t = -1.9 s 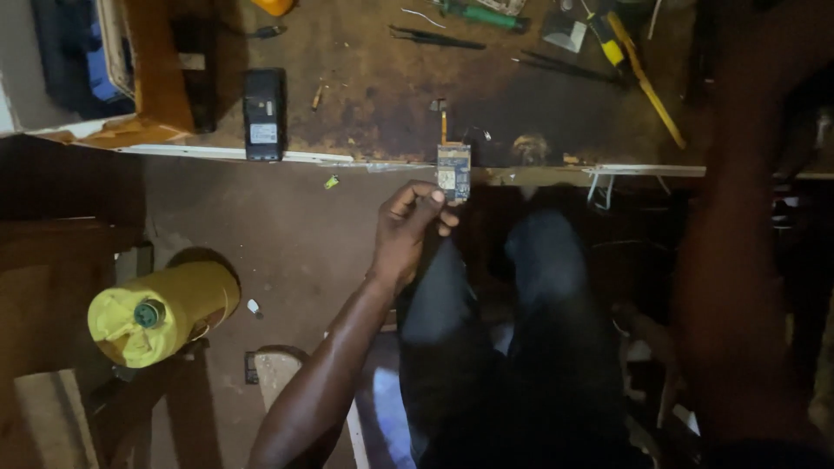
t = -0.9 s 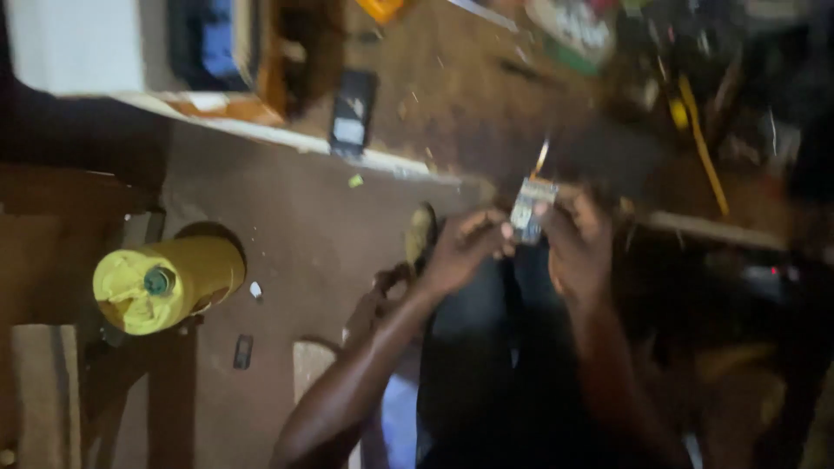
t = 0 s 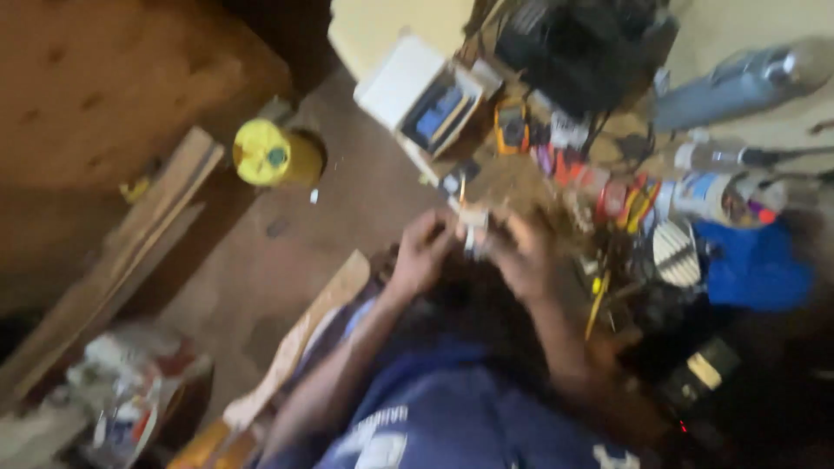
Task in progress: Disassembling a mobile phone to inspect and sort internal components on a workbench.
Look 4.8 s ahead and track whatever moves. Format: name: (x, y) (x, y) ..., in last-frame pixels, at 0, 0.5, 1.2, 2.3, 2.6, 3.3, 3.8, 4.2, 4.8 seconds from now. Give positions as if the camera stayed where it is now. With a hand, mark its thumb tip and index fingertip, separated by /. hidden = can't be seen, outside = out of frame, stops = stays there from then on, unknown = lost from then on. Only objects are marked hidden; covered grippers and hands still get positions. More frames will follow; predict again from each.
small phone circuit board with flex cable: (473, 229) (430, 141) (198, 5) outside outside (82, 297) (124, 229) hidden hidden
left hand: (463, 229)/(460, 229) (423, 135)/(433, 128) (196, 6)/outside outside outside (87, 319)/(97, 287) (118, 237)/(120, 223) (245, 224)/(250, 219) (291, 268)/(286, 271)
right hand: (477, 227)/(481, 207) (442, 145)/(439, 132) (170, 8)/outside outside outside (56, 336)/(92, 304) (128, 248)/(135, 235) (252, 218)/(258, 213) (310, 266)/(305, 260)

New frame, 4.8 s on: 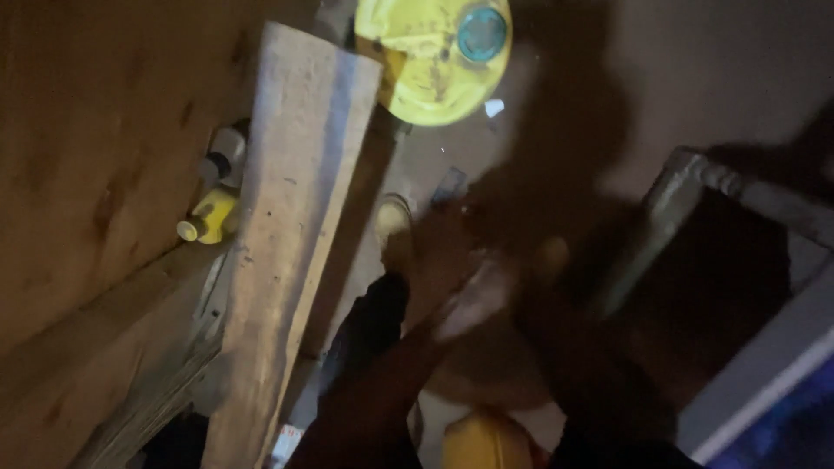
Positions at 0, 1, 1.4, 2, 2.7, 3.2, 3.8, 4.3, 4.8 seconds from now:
left hand: (498, 250)/(486, 255) outside outside unknown
right hand: (507, 225)/(490, 216) outside unknown

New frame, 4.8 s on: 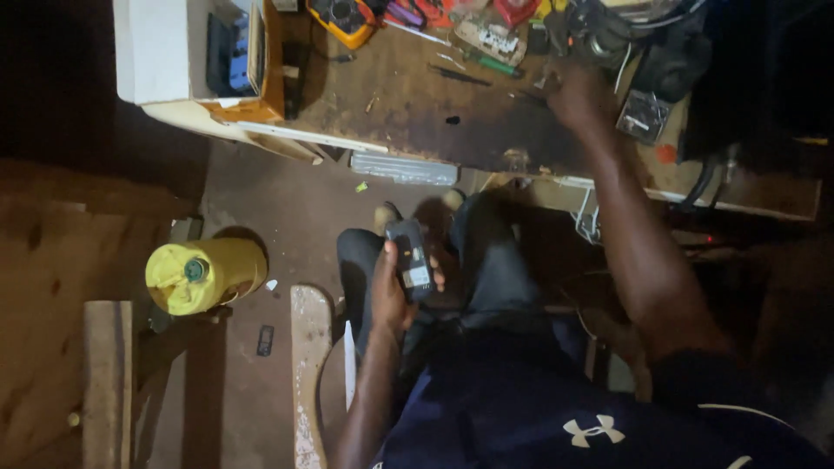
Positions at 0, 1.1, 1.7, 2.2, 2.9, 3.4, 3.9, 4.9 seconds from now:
black Nokia phone: (412, 258) (410, 256) (426, 259) (440, 289) (435, 301) (440, 296) (406, 275) (417, 276)
black phone battery with green stripe: hidden hidden (516, 130) (446, 295) (406, 369) (414, 348) (403, 306) hidden
left hand: (387, 242)/(422, 236) (391, 240)/(419, 231) (390, 241)/(437, 244) (367, 269)/(447, 248) (359, 288)/(437, 256) (374, 279)/(444, 258) (399, 299)/(393, 239) (390, 283)/(401, 265)
right hand: (553, 77)/(550, 74) (539, 64)/(526, 39) (530, 122)/(538, 104) (472, 281)/(461, 236) (432, 331)/(416, 315) (437, 330)/(439, 321) (427, 321)/(431, 278) (437, 292)/(438, 283)

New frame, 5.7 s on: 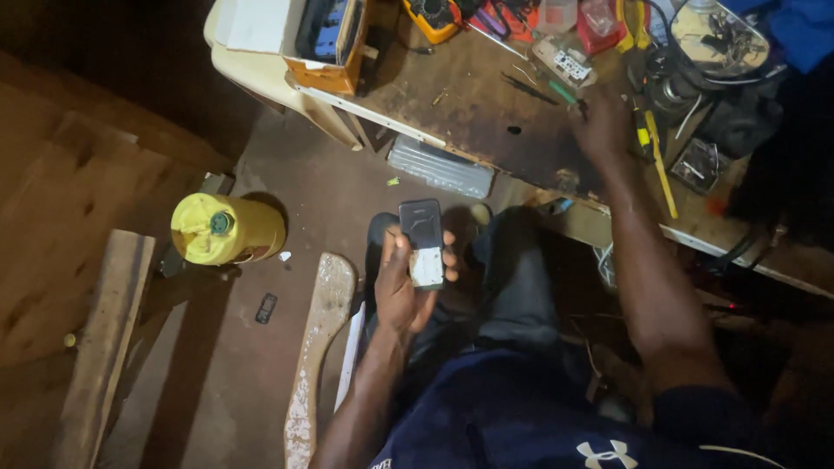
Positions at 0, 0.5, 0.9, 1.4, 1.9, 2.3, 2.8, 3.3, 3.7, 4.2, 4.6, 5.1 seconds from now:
black Nokia phone: (422, 244) (438, 250) (452, 253) (458, 265) (455, 273) (444, 271) (415, 274) (433, 264) (449, 266) (440, 264) (443, 269) (442, 272)
green-handled screwdriver: (563, 94) (605, 149) (599, 166) (572, 356) (553, 365) (643, 275) (544, 86) (605, 190) (585, 294) (522, 381) (513, 379) (510, 382)
left hand: (401, 240)/(409, 246) (415, 240)/(428, 235) (429, 245)/(431, 252) (432, 256)/(445, 251) (428, 267)/(443, 260) (419, 264)/(426, 266) (389, 268)/(399, 272) (410, 256)/(420, 256) (424, 258)/(437, 256) (412, 260)/(423, 255) (416, 268)/(429, 257) (416, 274)/(428, 261)
right hand: (580, 108)/(582, 104) (614, 152)/(606, 145) (583, 165)/(581, 154) (496, 332)/(524, 319) (489, 339)/(511, 319) (562, 235)/(595, 227) (497, 78)/(519, 82) (553, 175)/(566, 173) (526, 247)/(535, 252) (464, 336)/(477, 324) stops

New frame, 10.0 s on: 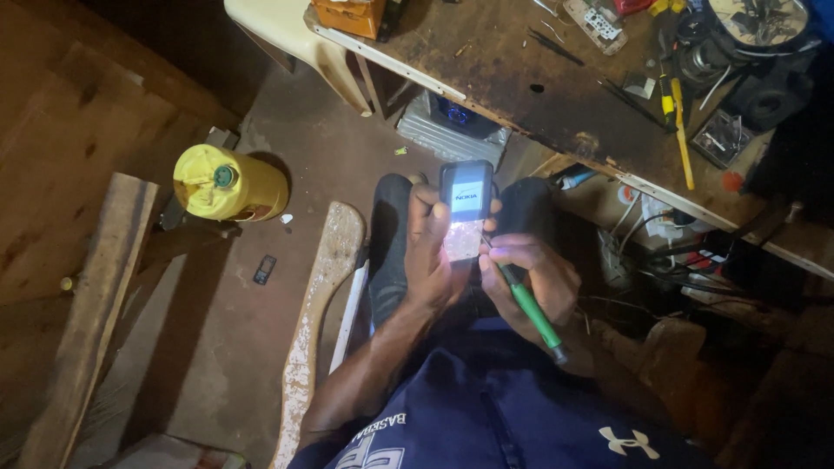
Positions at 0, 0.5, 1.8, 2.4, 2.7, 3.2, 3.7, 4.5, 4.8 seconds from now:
black Nokia phone: (465, 212) (471, 212) (476, 214) (479, 216) (484, 218) stops
green-handled screwdriver: (529, 306) (553, 306) (565, 267) (542, 319) (525, 309) (523, 306) (531, 309) (526, 303) (534, 307)
left hand: (441, 207)/(460, 197) (441, 206)/(473, 192) (450, 207)/(461, 207) (450, 210)/(459, 211) (453, 209)/(462, 207) (451, 212)/(461, 209) stops
right hand: (478, 258)/(489, 255) (500, 265)/(513, 259) (516, 223)/(517, 210) (480, 276)/(492, 258) (472, 268)/(482, 254) (469, 263)/(479, 256) (476, 268)/(485, 260) (472, 259)/(480, 251) (478, 264)/(489, 255)

